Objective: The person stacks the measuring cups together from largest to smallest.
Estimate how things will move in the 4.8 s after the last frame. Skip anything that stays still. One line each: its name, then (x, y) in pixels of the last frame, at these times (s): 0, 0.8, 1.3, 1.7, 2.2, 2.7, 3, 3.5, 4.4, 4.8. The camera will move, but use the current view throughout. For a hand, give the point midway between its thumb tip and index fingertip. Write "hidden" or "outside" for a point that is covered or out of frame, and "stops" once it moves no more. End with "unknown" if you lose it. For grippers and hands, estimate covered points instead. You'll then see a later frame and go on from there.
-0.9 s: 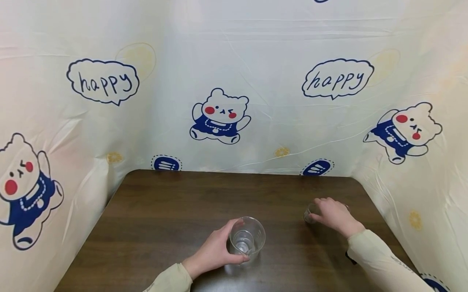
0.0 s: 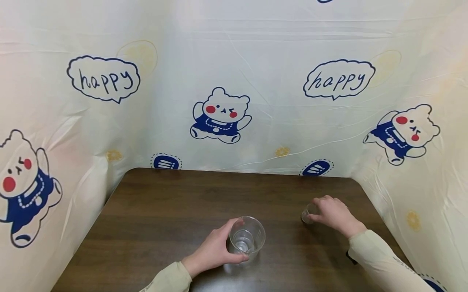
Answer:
medium clear glass measuring cup: (310, 213) (307, 216) (304, 215) (301, 216) (297, 217) (294, 218) (292, 219) (286, 217) (274, 215) (268, 214)
right hand: (304, 213) (301, 215) (296, 214) (295, 215) (291, 215) (289, 217) (287, 217) (281, 216) (270, 214) (263, 214)

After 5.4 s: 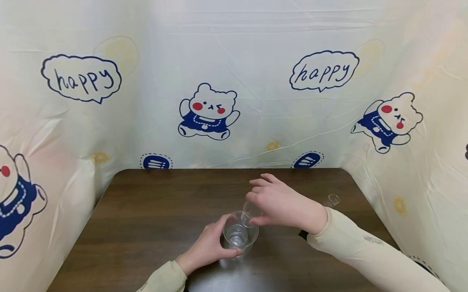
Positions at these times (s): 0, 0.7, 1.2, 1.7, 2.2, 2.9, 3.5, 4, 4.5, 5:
medium clear glass measuring cup: (252, 213) (244, 219) (240, 224) (239, 227) (238, 231) (237, 233) stops
right hand: (245, 214) (238, 220) (233, 223) (231, 227) (230, 230) (229, 232) (228, 233) stops

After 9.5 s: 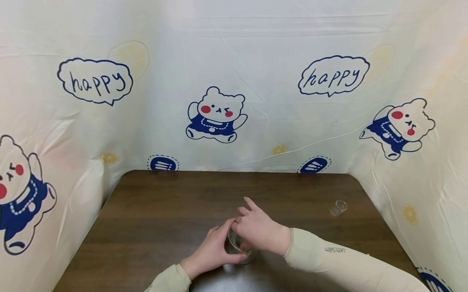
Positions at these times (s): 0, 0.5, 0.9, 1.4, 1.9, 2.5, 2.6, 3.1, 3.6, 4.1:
right hand: (232, 240) (235, 235) (242, 232) (254, 226) (270, 220) (288, 213) (290, 213) (303, 209) (314, 207) (325, 207)

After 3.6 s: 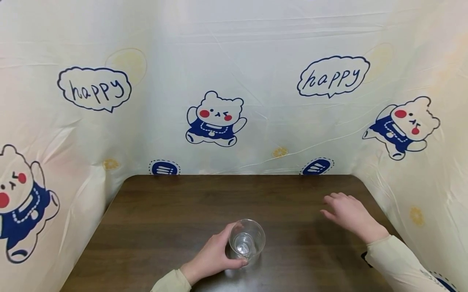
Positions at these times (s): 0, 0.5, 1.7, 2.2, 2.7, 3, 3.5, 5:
small clear glass measuring cup: hidden hidden (342, 210) (343, 211) (343, 210) (343, 211) (345, 213) (331, 214)
right hand: (317, 210) (328, 210) (336, 211) (337, 211) (338, 210) (338, 211) (340, 212) (326, 215)

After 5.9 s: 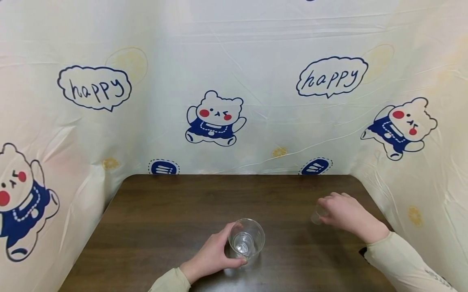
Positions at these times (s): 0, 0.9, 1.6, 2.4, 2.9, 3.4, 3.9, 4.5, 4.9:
small clear glass measuring cup: (319, 215) (310, 217) (297, 218) (283, 216) (275, 216) (266, 217) (252, 221) (247, 227) (245, 232)
right hand: (315, 216) (303, 218) (292, 221) (278, 217) (269, 217) (261, 219) (248, 222) (242, 228) (240, 232)

